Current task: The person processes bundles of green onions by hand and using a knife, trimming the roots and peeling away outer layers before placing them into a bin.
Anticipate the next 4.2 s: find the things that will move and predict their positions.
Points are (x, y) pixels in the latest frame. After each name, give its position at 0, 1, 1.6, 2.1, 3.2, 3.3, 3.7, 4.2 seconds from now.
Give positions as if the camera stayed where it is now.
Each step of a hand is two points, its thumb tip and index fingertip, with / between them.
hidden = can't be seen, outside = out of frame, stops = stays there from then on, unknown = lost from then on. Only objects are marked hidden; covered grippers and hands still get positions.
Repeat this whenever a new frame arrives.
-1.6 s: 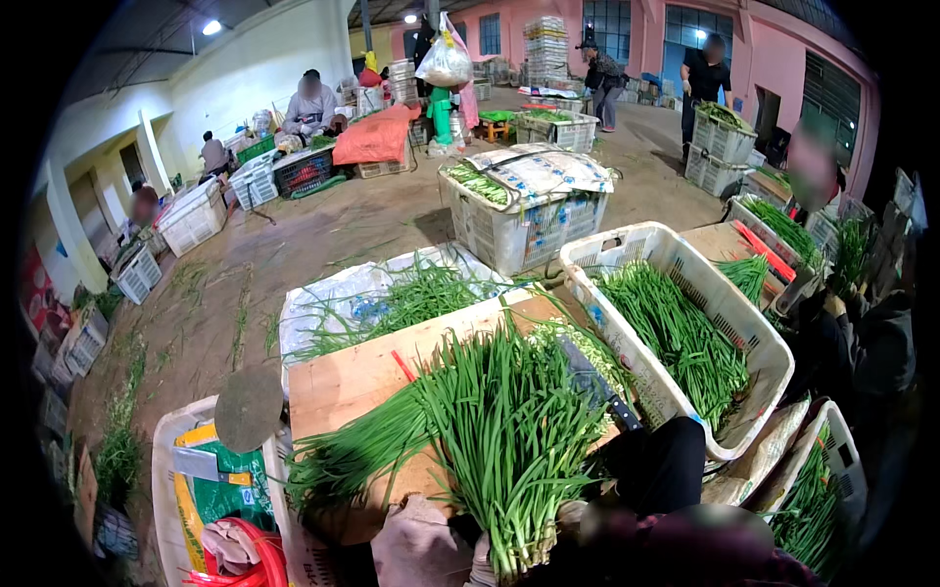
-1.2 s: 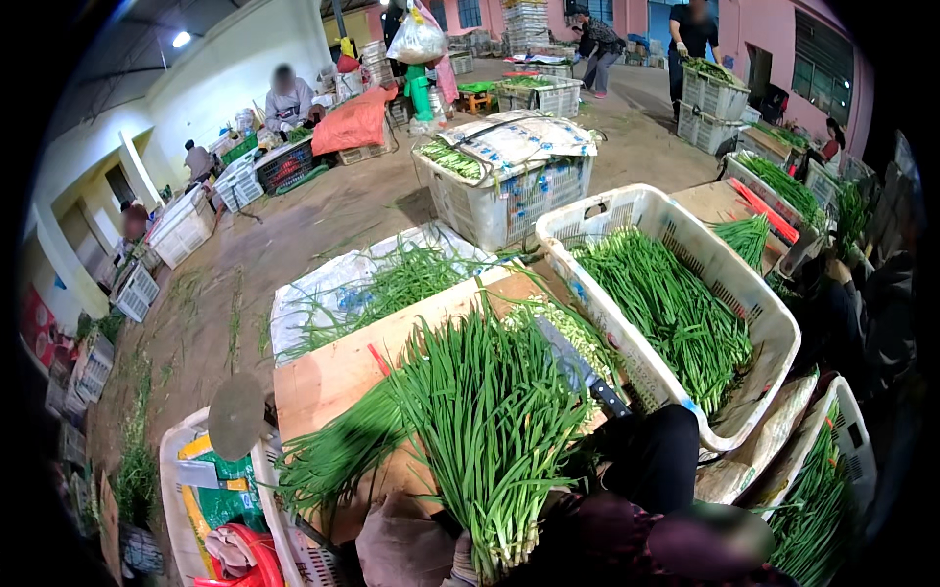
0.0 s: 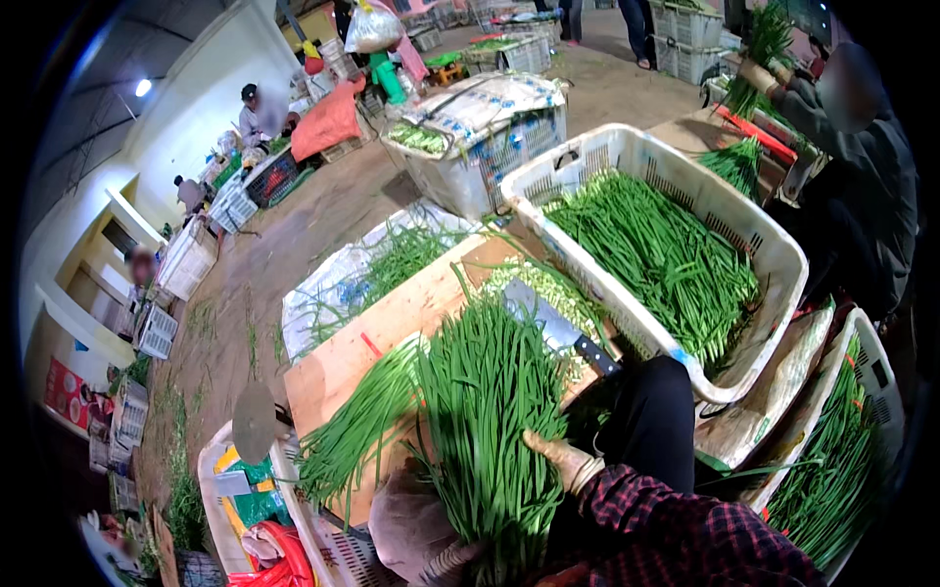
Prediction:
large bunch of green onions: (492, 429) (456, 339) (422, 308) (447, 294) (460, 322) (454, 320) (419, 354) (392, 368)
left hand: (466, 518)/(439, 487) (518, 464)/(489, 405) (459, 397)/(458, 368) (468, 323)/(448, 266) (443, 298)/(448, 273) (434, 265)/(445, 249) (376, 298)/(382, 281) (331, 310)/(341, 287)
right hand: (527, 434)/(528, 435) (511, 446)/(495, 403) (470, 373)/(458, 298) (440, 303)/(415, 268) (389, 309)/(402, 263) (403, 274)/(431, 246) (540, 435)/(542, 407) (511, 414)/(521, 391)

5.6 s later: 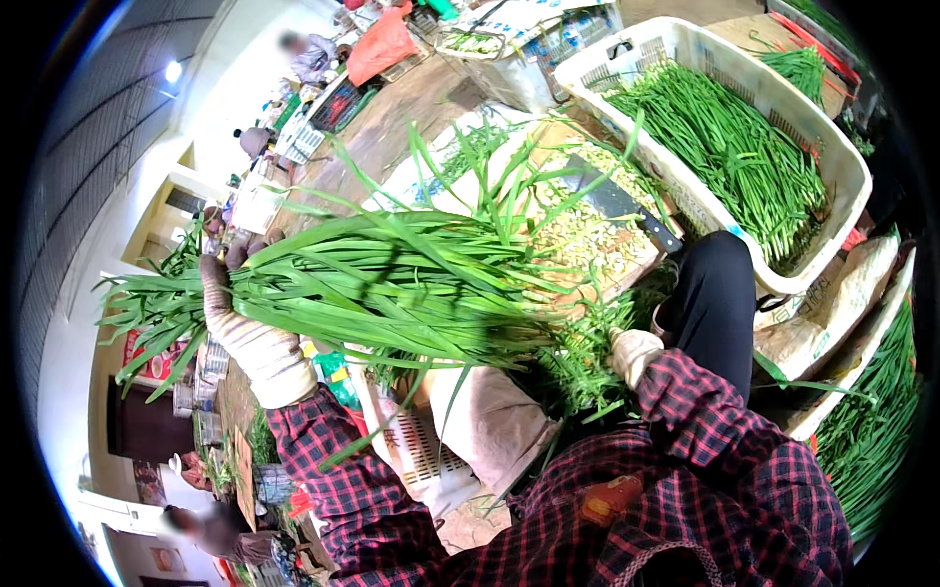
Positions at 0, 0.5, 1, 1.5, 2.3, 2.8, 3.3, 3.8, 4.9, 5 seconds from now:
large bunch of green onions: (360, 286) (358, 305) (365, 313) (345, 327) (349, 351) (376, 340) (437, 334) (420, 308) (457, 285) (457, 286)
left hand: (195, 271)/(224, 254) (196, 277)/(226, 262) (224, 275)/(248, 266) (203, 315)/(227, 304) (188, 340)/(199, 331) (203, 296)/(231, 277) (239, 244)/(278, 225) (220, 239)/(256, 204) (232, 140)/(273, 162) (238, 141)/(273, 168)
right hand: (610, 364)/(616, 333) (516, 296)/(527, 304) (590, 321)/(592, 314) (522, 292)/(527, 264) (610, 358)/(613, 338) (516, 288)/(508, 285) (548, 299)/(554, 287) (557, 319)/(573, 310) (550, 314)/(532, 306) (544, 317)/(527, 306)

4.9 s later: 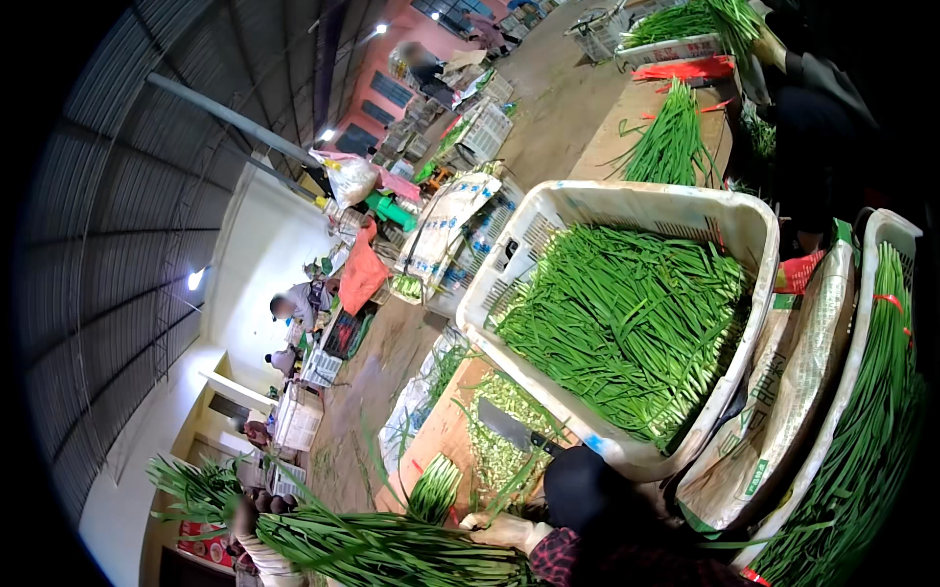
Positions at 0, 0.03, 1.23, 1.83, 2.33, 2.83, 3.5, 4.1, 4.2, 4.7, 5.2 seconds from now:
large bunch of green onions: (352, 546) (355, 545) (347, 551) (301, 542) (335, 546) (340, 537) (357, 550) (356, 564) (359, 562) (327, 566) (348, 568)
left hand: (234, 497)/(254, 500) (236, 496)/(255, 501) (248, 517)/(259, 505) (201, 534)/(194, 517) (227, 510)/(238, 506) (230, 484)/(241, 480) (244, 517)/(256, 493) (255, 532)/(260, 517) (255, 533)/(260, 520) (203, 521)/(209, 524) (240, 526)/(252, 526)
right hand: (465, 538)/(458, 532) (464, 539)/(459, 530) (457, 550)/(455, 556) (518, 569)/(515, 551) (467, 543)/(471, 521) (473, 536)/(452, 528) (473, 534)/(459, 530) (491, 542)/(475, 532) (491, 540)/(479, 530) (524, 543)/(523, 532) (475, 550)/(464, 541)

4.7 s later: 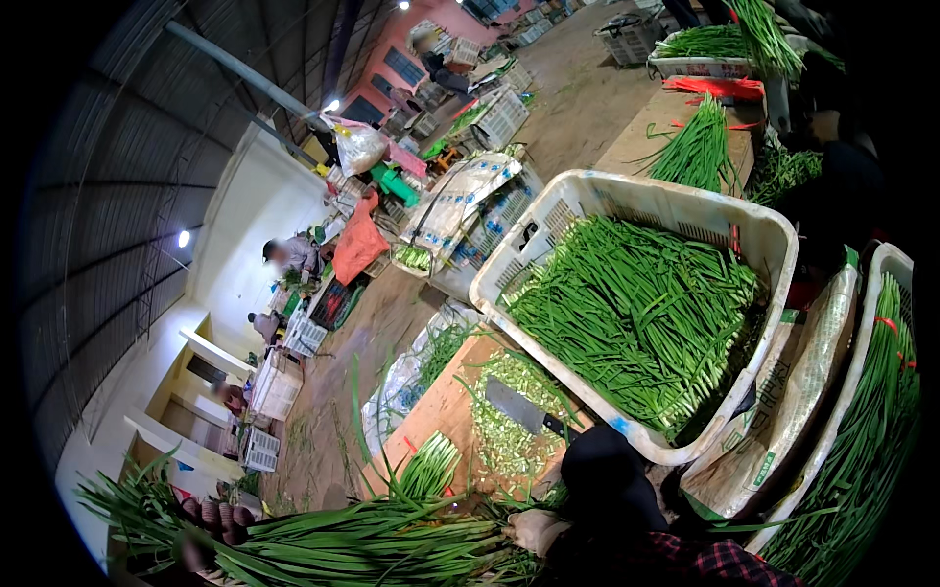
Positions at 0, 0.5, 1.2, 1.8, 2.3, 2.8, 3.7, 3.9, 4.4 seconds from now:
large bunch of green onions: (323, 547) (357, 552) (367, 548) (367, 550) (336, 565) (339, 572) (312, 573) (334, 567) (335, 555)
left hand: (185, 492)/(191, 496) (231, 502)/(245, 502) (252, 541)/(260, 528) (304, 513)/(300, 499) (213, 520)/(221, 515) (272, 546)/(276, 546) (227, 543)/(234, 552) (259, 516)/(258, 522) (216, 518)/(223, 501)
right hand: (519, 529)/(519, 517) (484, 534)/(469, 524) (501, 522)/(474, 513) (496, 519)/(492, 509) (495, 524)/(490, 505) (451, 531)/(445, 534) (479, 503)/(477, 481) (464, 542)/(446, 537) (505, 536)/(481, 534)

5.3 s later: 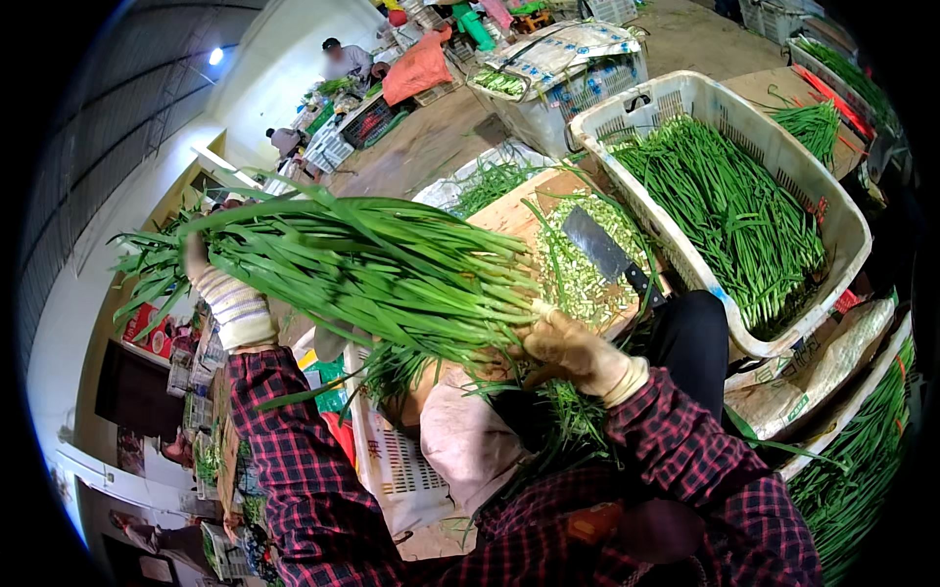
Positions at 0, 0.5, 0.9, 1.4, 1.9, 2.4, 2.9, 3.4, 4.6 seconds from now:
large bunch of green onions: (345, 267) (341, 263) (350, 265) (353, 262) (344, 269) (350, 278) (358, 275) (350, 288) (410, 310)
left hand: (192, 230)/(214, 209) (213, 222)/(217, 206) (222, 212)/(239, 201) (230, 209)/(246, 193) (214, 219)/(227, 210) (225, 223)/(235, 209) (225, 226)/(236, 216) (226, 242)/(238, 229) (312, 266)/(318, 254)
right hand: (538, 339)/(522, 319) (557, 370)/(562, 357) (493, 282)/(494, 297) (521, 320)/(519, 334) (567, 362)/(572, 348) (561, 353)/(577, 349) (527, 305)/(528, 294) (492, 310)/(480, 304) (545, 340)/(550, 350)

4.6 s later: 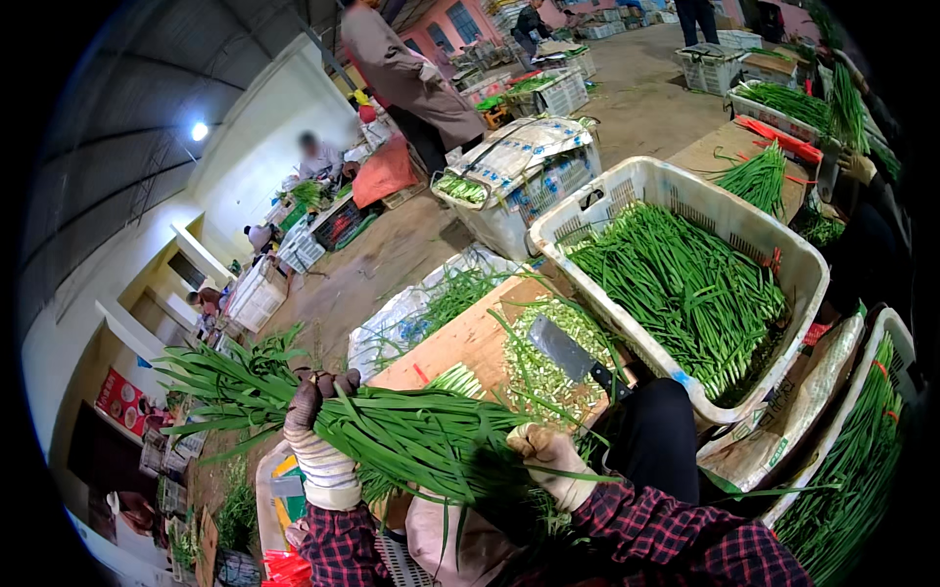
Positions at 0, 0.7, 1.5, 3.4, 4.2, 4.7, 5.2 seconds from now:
large bunch of green onions: (397, 429) (398, 439) (386, 452) (331, 399) (345, 364) (344, 362) (356, 354)
left hand: (306, 388)/(310, 376) (312, 386)/(319, 385) (242, 370)/(267, 364) (210, 366)/(188, 339) (231, 292)/(247, 290) (240, 289)/(253, 286) (248, 283)/(264, 280)
right hand: (523, 442)/(529, 451) (552, 431)/(551, 422) (522, 487)/(518, 474) (532, 478)/(535, 488) (469, 415)/(474, 397) (576, 490)/(571, 481) (492, 437)/(498, 428)

